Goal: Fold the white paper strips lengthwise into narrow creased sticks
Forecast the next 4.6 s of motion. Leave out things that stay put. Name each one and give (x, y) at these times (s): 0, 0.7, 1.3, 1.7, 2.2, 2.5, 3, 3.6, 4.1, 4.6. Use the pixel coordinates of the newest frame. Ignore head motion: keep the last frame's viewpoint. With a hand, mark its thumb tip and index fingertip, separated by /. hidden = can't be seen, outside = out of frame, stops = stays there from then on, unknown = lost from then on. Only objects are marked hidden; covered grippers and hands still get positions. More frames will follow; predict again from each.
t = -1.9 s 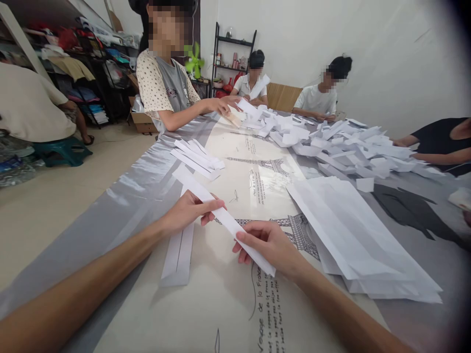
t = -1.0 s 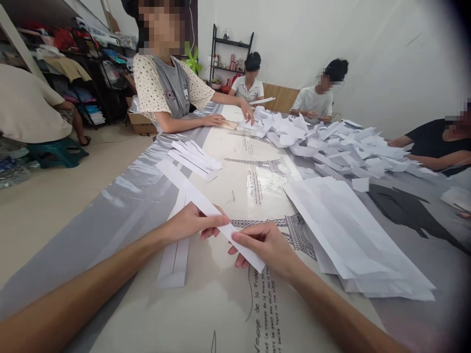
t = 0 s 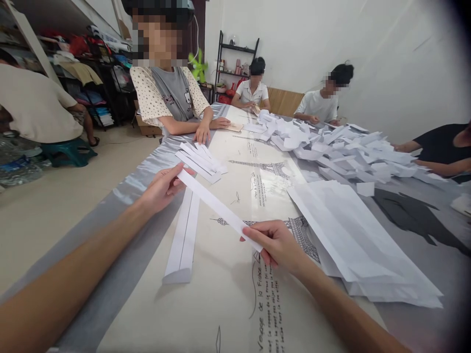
white paper strip: (219, 208) (217, 198) (221, 201) (223, 196) (217, 209) (224, 219) (223, 232) (216, 250) (216, 246) (225, 268)
folded paper strip with dark center line: (184, 231) (184, 231) (184, 231) (184, 231) (184, 231) (184, 231) (184, 231) (184, 231) (184, 231) (194, 239)
left hand: (185, 164)/(193, 174) (181, 161)/(190, 170) (206, 177)/(212, 185) (215, 183)/(213, 197) (218, 188)/(204, 204) (220, 193)/(212, 205) (230, 205)/(221, 216) (220, 214)/(221, 216) (222, 215)/(221, 212) (238, 234)/(241, 221)
right hand: (243, 230)/(243, 247) (253, 222)/(257, 239) (250, 224)/(242, 217) (246, 235)/(251, 228) (240, 248)/(239, 220) (246, 235)/(232, 229) (238, 252)/(221, 256) (223, 287)/(209, 276) (229, 292)/(208, 277) (240, 231)/(229, 214)

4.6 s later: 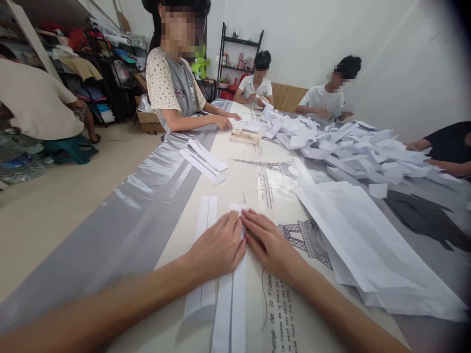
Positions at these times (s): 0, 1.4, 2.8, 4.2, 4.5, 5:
white paper strip: (233, 275) (232, 271) (237, 266) (227, 242) (226, 237) (227, 237)
folded paper strip with dark center line: (204, 250) (213, 264) (216, 258) (205, 247) stops
left hand: (246, 239)/(248, 224) (236, 228)/(234, 216) (236, 229)/(233, 217) (225, 216)/(220, 208) stops
right hand: (248, 235)/(236, 216) (244, 231)/(238, 213) (245, 223)/(237, 211) (232, 300)/(227, 308) (227, 292)/(220, 298) (223, 285)/(225, 299)

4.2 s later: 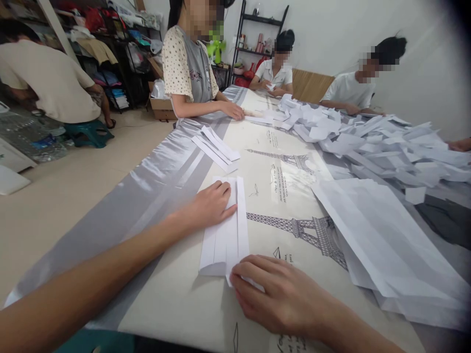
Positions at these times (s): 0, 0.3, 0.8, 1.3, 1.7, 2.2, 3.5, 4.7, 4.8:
right hand: (242, 286)/(236, 294) (236, 278)/(230, 284) (233, 271)/(234, 284) (232, 268)/(232, 273) (231, 271)/(230, 272) (233, 279)/(231, 279) (232, 276)/(230, 286) (235, 269)/(233, 255) (236, 267)/(237, 261)

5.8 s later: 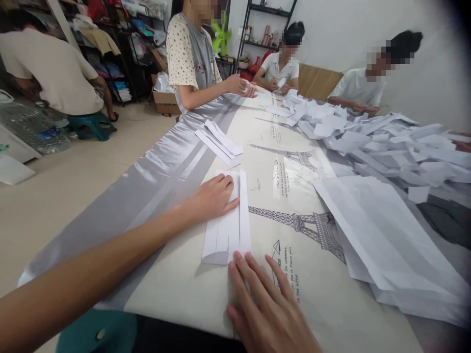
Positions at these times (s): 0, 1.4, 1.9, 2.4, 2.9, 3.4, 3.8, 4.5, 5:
white paper strip: (238, 216) (240, 213) (267, 181) (260, 202) (263, 205) (229, 145) (200, 146) (244, 136) (244, 136)
left hand: (239, 198)/(232, 189) (235, 194)/(233, 186) (264, 226)/(272, 219) (268, 245)/(250, 241) (266, 237)/(251, 237) (218, 170)/(222, 180) (206, 172)/(205, 175) (231, 168)/(240, 163) (231, 184)/(235, 181)
right hand: (237, 300)/(230, 266) (240, 257)/(236, 259) (287, 226)/(302, 196) (285, 242)/(276, 251) (289, 241)/(286, 248) (298, 233)/(282, 231) (267, 243)/(268, 254) (277, 221)/(277, 233) (335, 216)/(344, 219)

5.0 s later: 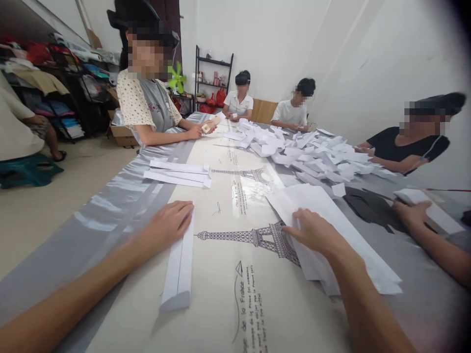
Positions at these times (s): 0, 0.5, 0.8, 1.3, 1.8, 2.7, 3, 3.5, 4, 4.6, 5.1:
white paper sheet: (324, 226) (299, 229) (253, 238) (227, 246) (226, 246) (226, 248) (225, 246) (232, 247) (239, 254) (232, 253) (222, 264)
left hand: (191, 217)/(196, 213) (186, 218)/(188, 216) (186, 218)/(187, 218) (178, 196)/(187, 182) (183, 192)/(184, 188) (202, 194)/(199, 197) (214, 182)/(209, 186) (177, 185)/(177, 180) (182, 186)/(179, 183) (215, 227)/(195, 239) (210, 227)/(203, 243)
right hand: (288, 227)/(295, 228) (288, 210)/(289, 225) (247, 226)/(246, 241) (227, 251)/(222, 260) (229, 253)/(223, 258) (226, 274)/(225, 259) (226, 271)/(224, 258) (226, 265)/(226, 254) (240, 249)/(234, 222) (235, 232)/(228, 237) (230, 236)/(219, 247)

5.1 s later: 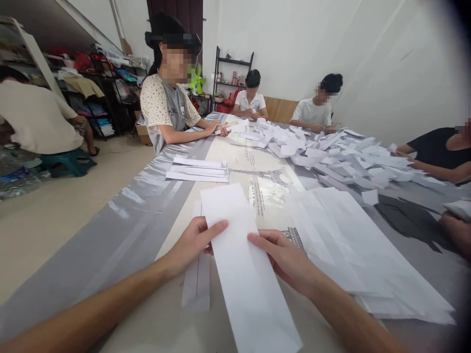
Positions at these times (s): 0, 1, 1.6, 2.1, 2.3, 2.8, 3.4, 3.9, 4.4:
white paper sheet: (241, 260) (234, 247) (228, 225) (217, 220) (217, 218) (212, 216) (224, 247) stops
left hand: (230, 223)/(222, 237) (220, 210)/(221, 219) (229, 223)/(232, 228) (228, 220)/(226, 224) (221, 213)/(221, 219) (205, 203)/(216, 204) (219, 220)/(231, 221) (231, 222)/(232, 218) (219, 217)/(229, 216)
right hand: (251, 233)/(238, 243) (240, 257)/(240, 217) (253, 232)/(251, 208) (250, 241)/(241, 220) (251, 242)/(237, 226) (250, 250)/(239, 242) (235, 258)/(241, 270) (234, 254)/(258, 271) (237, 261)/(263, 275)

